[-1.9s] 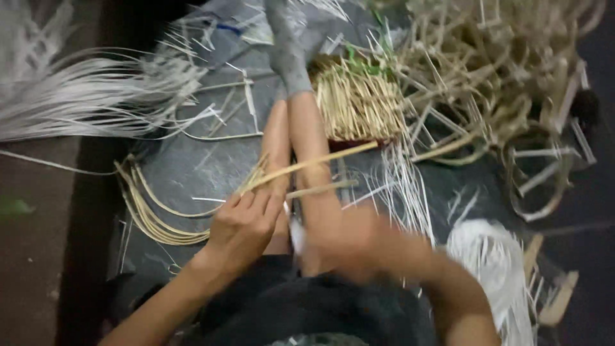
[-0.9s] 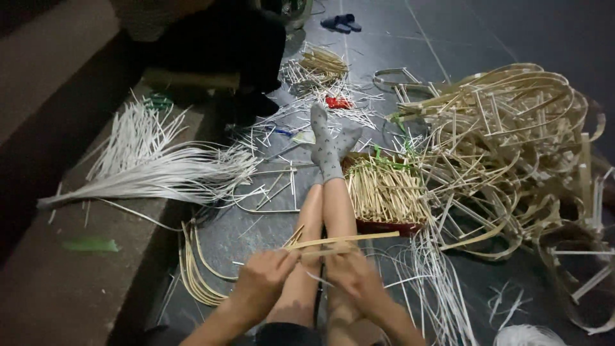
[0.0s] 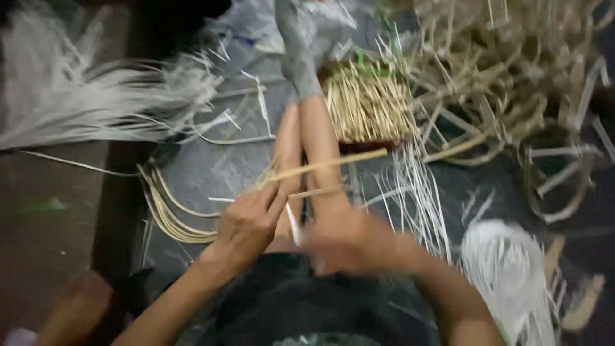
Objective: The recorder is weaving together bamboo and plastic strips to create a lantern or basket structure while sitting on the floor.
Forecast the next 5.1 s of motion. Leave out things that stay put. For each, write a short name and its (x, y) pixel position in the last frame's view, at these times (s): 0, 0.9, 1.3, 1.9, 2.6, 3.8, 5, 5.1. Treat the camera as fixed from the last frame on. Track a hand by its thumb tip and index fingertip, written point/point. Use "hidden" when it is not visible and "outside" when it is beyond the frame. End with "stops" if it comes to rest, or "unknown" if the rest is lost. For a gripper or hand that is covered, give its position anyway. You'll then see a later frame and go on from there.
curved bamboo strip with wrapped crosspiece: (274, 178) (284, 190) (290, 193) (289, 187) (294, 177) (283, 188) (271, 182) (280, 180)
white plastic wrapping strip: (293, 225) (296, 252) (309, 237) (299, 260) (320, 201) (321, 218) (317, 204) (316, 206)
left hand: (275, 212)/(281, 196) (277, 219)/(286, 200) (286, 225)/(293, 208) (284, 226)/(294, 206) (304, 237)/(305, 227) (271, 202)/(274, 194) (299, 234)/(301, 221) (302, 235)/(302, 225)
right hand: (311, 240)/(304, 237) (313, 275)/(307, 275) (317, 241)/(317, 245) (315, 291)/(308, 295) (341, 189)/(335, 193) (376, 247)/(372, 251) (336, 195)/(329, 196) (333, 196)/(328, 196)

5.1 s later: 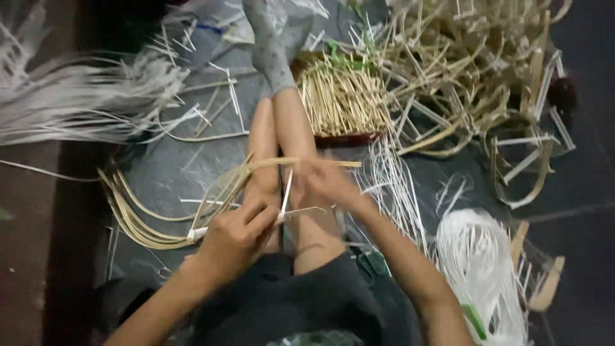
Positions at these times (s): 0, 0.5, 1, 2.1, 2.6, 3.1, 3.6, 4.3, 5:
curved bamboo strip with wrapped crosspiece: (245, 168) (248, 178) (243, 183) (237, 177) (223, 183) (219, 179) (214, 166) (226, 184) (223, 173)
white plastic wrapping strip: (286, 192) (284, 210) (285, 228) (300, 202) (304, 201) (280, 207) (272, 207) (281, 234) (279, 240)
left hand: (274, 224)/(273, 213) (268, 225)/(273, 210) (264, 221)/(271, 208) (271, 224)/(278, 206) (256, 201)/(260, 189) (267, 208)/(269, 197) (253, 212)/(259, 197) (259, 241)/(265, 224) (260, 251)/(271, 227)
right hand: (303, 180)/(297, 180) (299, 203)/(297, 206) (293, 235)/(293, 239) (313, 206)/(303, 210) (359, 207)/(361, 213) (291, 217)/(288, 209) (291, 221)/(282, 220) (289, 226)/(285, 233) (290, 247)/(288, 253)

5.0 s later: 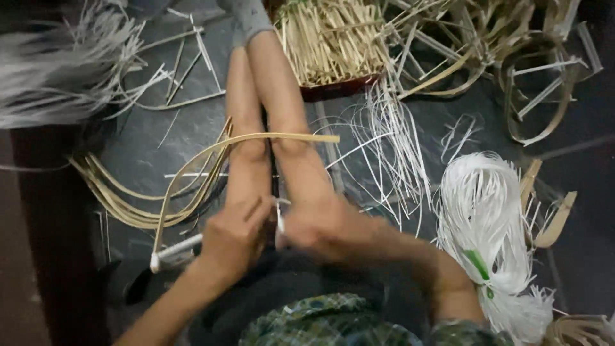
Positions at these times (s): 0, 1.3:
curved bamboo strip with wrapped crosspiece: (213, 147) (230, 166)
white plastic wrapping strip: (280, 219) (325, 227)
left hand: (261, 228)/(270, 204) (302, 210)/(311, 207)
right hand: (291, 226)/(289, 231) (320, 221)/(306, 207)

